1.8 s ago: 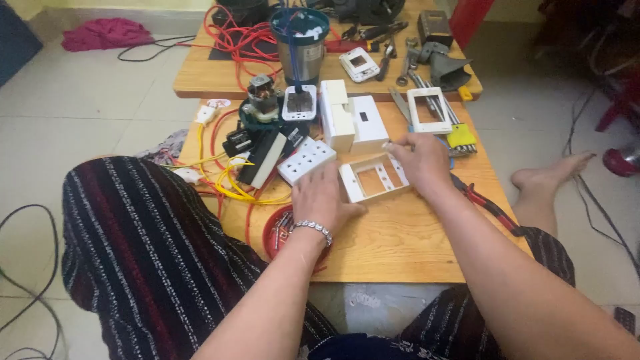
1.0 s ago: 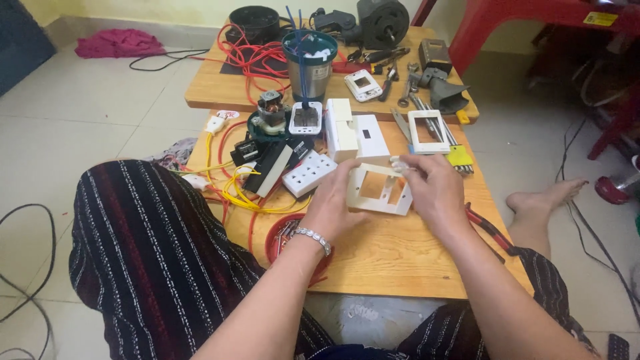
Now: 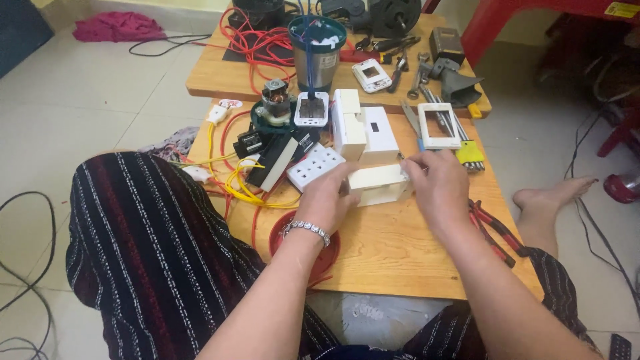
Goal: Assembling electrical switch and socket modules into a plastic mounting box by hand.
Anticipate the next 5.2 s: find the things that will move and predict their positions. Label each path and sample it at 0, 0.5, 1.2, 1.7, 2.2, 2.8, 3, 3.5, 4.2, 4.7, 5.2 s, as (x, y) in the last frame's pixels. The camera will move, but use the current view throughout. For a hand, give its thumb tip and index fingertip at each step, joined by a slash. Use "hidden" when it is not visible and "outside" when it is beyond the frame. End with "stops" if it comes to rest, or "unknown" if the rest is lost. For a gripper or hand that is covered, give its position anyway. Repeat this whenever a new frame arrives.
small white wipe: (405, 164) (402, 163) (403, 161) (404, 160) hidden hidden hidden hidden (402, 163) (384, 171) (365, 179)
left hand: (356, 202)/(358, 169) (357, 197)/(347, 167) (356, 196)/(348, 164) stops
right hand: (404, 164)/(408, 162) (401, 164)/(409, 165) (357, 180)/(361, 175) (403, 162)/(407, 162) (351, 170)/(354, 171) (359, 172)/(364, 170) (348, 175)/(352, 172) (382, 164)/(385, 163) (403, 166)/(407, 165) (352, 186)/(355, 182) (373, 182)/(375, 180)

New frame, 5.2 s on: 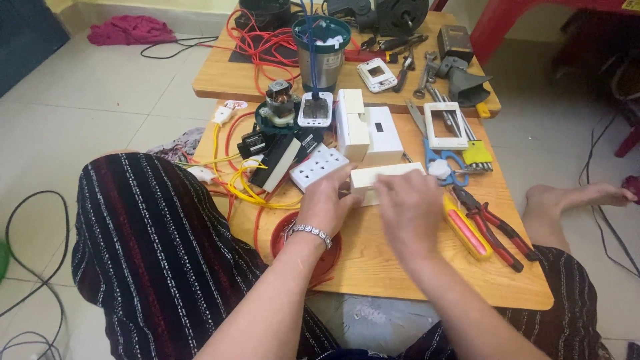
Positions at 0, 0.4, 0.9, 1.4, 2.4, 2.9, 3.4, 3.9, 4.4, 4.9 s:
cream plastic mounting box: (384, 180) (389, 178) (383, 183) (384, 185) (391, 190) (384, 187) (381, 193) (390, 202) (386, 201) (382, 203)
small white wipe: (369, 181) (352, 188) (381, 174) (408, 161) (421, 176) (411, 190) (386, 170) (399, 185) (393, 176) (369, 183)
left hand: (358, 198)/(352, 163) (356, 198)/(354, 166) (361, 201)/(356, 166) (360, 202)/(356, 167) (365, 210)/(363, 181) (382, 211)/(359, 165) (383, 217)/(360, 176) (384, 228)/(368, 182) (381, 225)/(356, 174) (382, 224)/(358, 175)
right hand: (377, 184)/(380, 183) (360, 192)/(359, 185) (368, 176)/(371, 172) (413, 162)/(417, 161) (420, 178)/(424, 175) (412, 200)/(417, 186) (389, 170)/(387, 166) (401, 181)/(402, 180) (394, 177)/(395, 174) (375, 181)/(372, 178)

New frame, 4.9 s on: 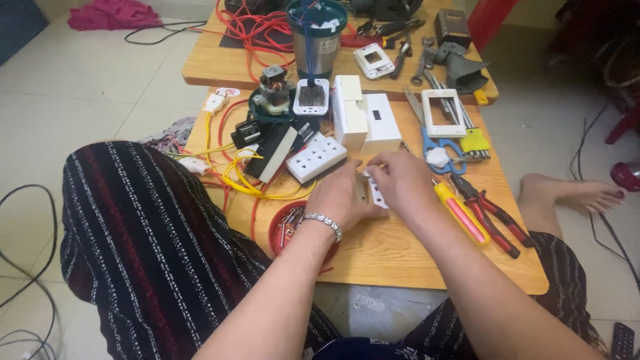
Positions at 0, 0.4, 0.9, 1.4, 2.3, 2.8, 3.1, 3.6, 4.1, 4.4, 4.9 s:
cream plastic mounting box: (380, 192) (379, 190) (375, 190) (376, 185) (389, 184) (383, 179) (376, 183) (389, 179) (386, 183) (385, 185) (388, 190)
small white wipe: (367, 172) (365, 170) (363, 172) (367, 182) (372, 202) (369, 184) (359, 166) (374, 195) (422, 180) (408, 184) (403, 179)
left hand: (380, 213)/(356, 164) (384, 209)/(356, 169) (387, 210)/(356, 172) (382, 209)/(356, 170) (378, 213)/(352, 168) (375, 214)/(354, 169) (377, 212)/(354, 170) (373, 211)/(352, 169) (368, 215)/(361, 169) (367, 216)/(363, 169) (370, 219)/(367, 170)
right hand: (372, 170)/(369, 166) (375, 173)/(372, 165) (368, 175)/(369, 169) (373, 189)/(374, 188) (377, 208)/(377, 206) (370, 187)/(373, 184) (361, 165)/(364, 166) (375, 200)/(378, 197) (421, 184)/(424, 177) (407, 188)/(412, 183) (405, 186)/(409, 182)

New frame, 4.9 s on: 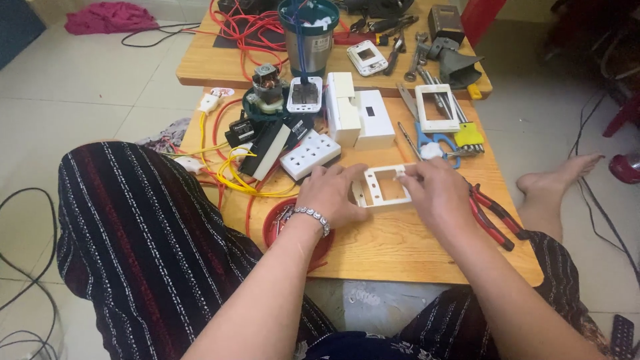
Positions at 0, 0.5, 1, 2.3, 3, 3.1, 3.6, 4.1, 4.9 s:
cream plastic mounting box: (384, 186) (386, 190) (391, 194) (388, 190) (389, 187) (391, 184) (386, 173) (388, 164) (381, 168)
small white wipe: (400, 174) (399, 165) (406, 188) (402, 181) (402, 202) (402, 201) (412, 168) (380, 166) (386, 151)
left hand: (367, 215)/(364, 166) (371, 217)/(369, 169) (372, 220)/(369, 173) (369, 219)/(367, 171) (369, 216)/(365, 170) (375, 214)/(365, 169) (380, 181)/(360, 169) (369, 173)/(368, 158) (369, 191)/(364, 160)
right hand: (401, 181)/(406, 177) (401, 168)/(404, 166) (408, 195)/(411, 192) (404, 186)/(409, 185) (403, 206)/(408, 203) (402, 206)/(406, 203) (412, 169)/(413, 165) (378, 175)/(379, 163) (390, 155)/(391, 151)

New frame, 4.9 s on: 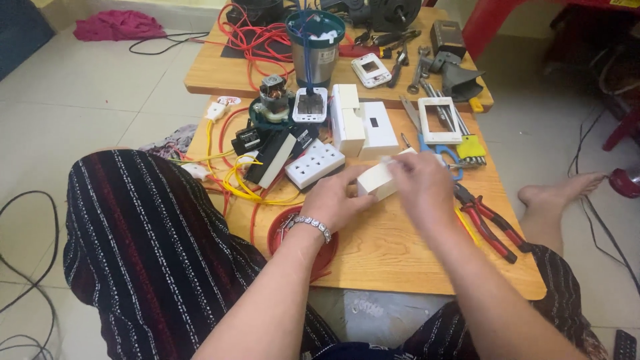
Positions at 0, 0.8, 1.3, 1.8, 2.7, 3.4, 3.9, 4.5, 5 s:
small white wipe: (387, 161) (371, 173) (399, 150) (362, 171) (407, 160) (400, 169) (363, 184) (356, 168) (357, 161)
left hand: (371, 200)/(366, 169) (367, 199)/(363, 175) (371, 199)/(366, 170) (366, 193)/(362, 179) (363, 198)/(363, 170) (367, 194)/(365, 169) (368, 195)/(364, 173) (366, 189)/(355, 187) (365, 188)/(354, 187)
right hand: (392, 166)/(392, 161) (373, 179)/(375, 174) (401, 154)/(405, 151) (368, 179)/(371, 172) (410, 167)/(411, 163) (404, 175)/(403, 171) (370, 188)/(371, 179) (365, 169)/(365, 165) (365, 164)/(363, 158)

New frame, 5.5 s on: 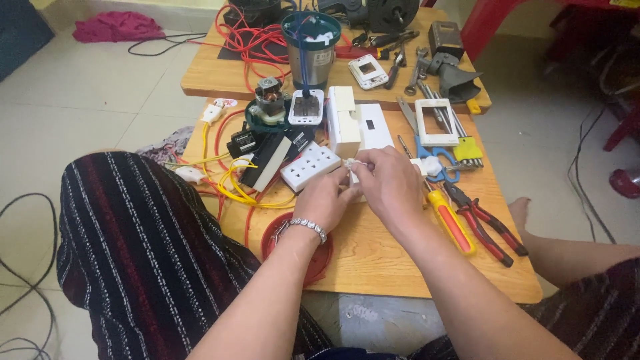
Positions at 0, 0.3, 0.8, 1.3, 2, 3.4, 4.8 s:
cream plastic mounting box: (384, 173) (390, 174) (370, 172) (375, 180) (375, 185) (366, 192) (376, 188)
small white wipe: (351, 164) (353, 166) (336, 166) (342, 173) (339, 170) (373, 176) (414, 169)
left hand: (357, 191)/(349, 190) (359, 195)/(352, 191) (343, 197)/(337, 185) (350, 201)/(342, 196) (348, 204)/(340, 193) (351, 204)/(340, 189) (354, 198)/(338, 183)
right hand: (359, 167)/(357, 162) (359, 168)/(359, 165) (339, 169)/(345, 168) (348, 176)/(350, 172) (344, 171)/(346, 168) (379, 176)/(379, 177) (415, 175)/(417, 174)

